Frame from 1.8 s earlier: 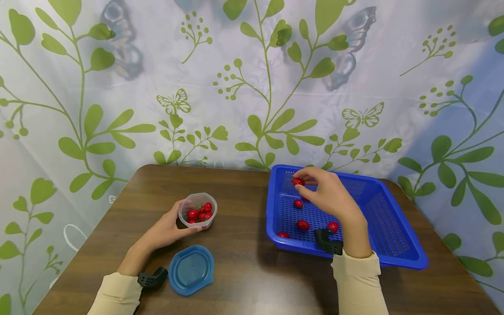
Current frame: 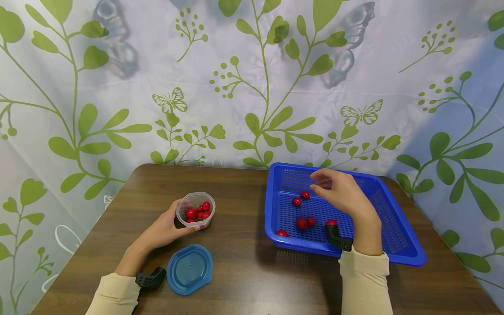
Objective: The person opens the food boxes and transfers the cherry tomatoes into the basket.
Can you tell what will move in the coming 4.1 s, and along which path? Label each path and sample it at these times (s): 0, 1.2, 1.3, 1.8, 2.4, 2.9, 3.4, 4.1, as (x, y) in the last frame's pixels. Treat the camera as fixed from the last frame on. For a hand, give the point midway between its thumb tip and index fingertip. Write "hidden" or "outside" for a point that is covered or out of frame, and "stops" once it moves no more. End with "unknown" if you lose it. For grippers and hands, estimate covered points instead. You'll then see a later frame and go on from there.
right hand: (316, 185) (277, 179) (274, 180) (256, 183) (233, 187) (218, 190) (202, 196) (196, 203)

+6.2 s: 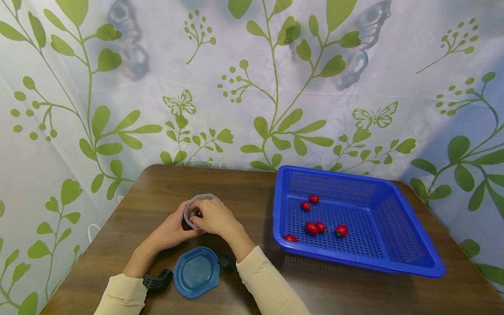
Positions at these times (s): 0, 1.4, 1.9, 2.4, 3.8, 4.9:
red cherry tomato with green stem: hidden (208, 200) (220, 194) (235, 190) (296, 184) (312, 193)
right hand: (193, 215) (200, 200) (214, 195) (231, 191) (298, 183) (315, 193)

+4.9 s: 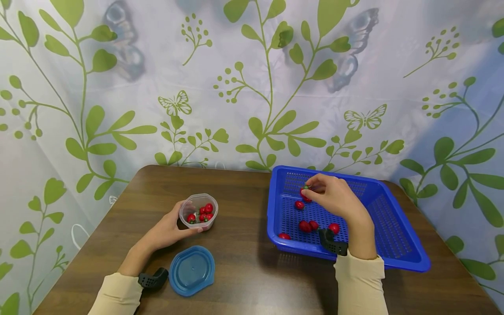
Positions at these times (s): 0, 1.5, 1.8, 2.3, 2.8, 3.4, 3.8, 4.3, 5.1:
red cherry tomato with green stem: (305, 192) (283, 225) stops
right hand: (308, 191) (292, 186) (284, 183) (270, 184) (256, 186) (239, 188) (231, 189) (221, 191) (208, 201)

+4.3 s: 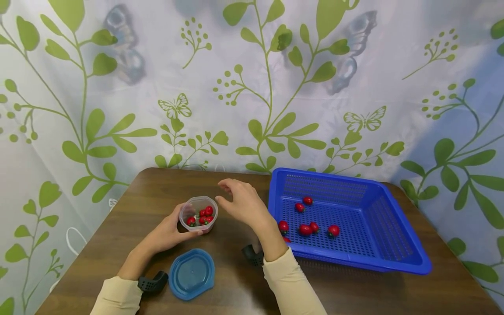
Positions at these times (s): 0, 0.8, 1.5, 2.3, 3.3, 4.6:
right hand: (220, 193) (208, 204) (202, 208) (197, 216) (198, 218) (194, 219)

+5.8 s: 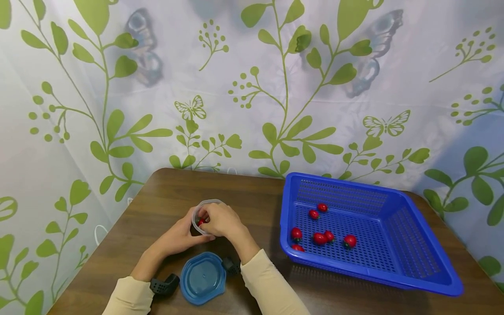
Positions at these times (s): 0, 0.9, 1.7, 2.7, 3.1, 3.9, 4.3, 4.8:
red cherry tomato with green stem: (202, 220) (205, 215) (206, 212) (217, 209) (221, 208) (242, 201) (258, 196) (271, 196)
right hand: (203, 222) (204, 218) (204, 210) (214, 206) (218, 204) (242, 197) (257, 192) (272, 193)

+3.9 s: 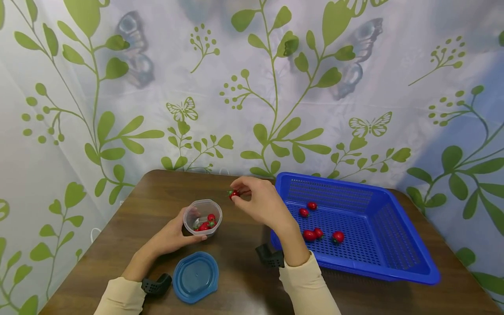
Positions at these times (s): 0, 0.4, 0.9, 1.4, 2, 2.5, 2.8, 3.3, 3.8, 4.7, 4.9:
red cherry tomato with green stem: (234, 195) (249, 190) (261, 190) (280, 188) (291, 190) (308, 225) stops
right hand: (234, 196) (249, 190) (264, 191) (283, 188) (295, 190) (301, 193) (301, 192) (292, 188) (272, 188) (243, 193) (236, 196)

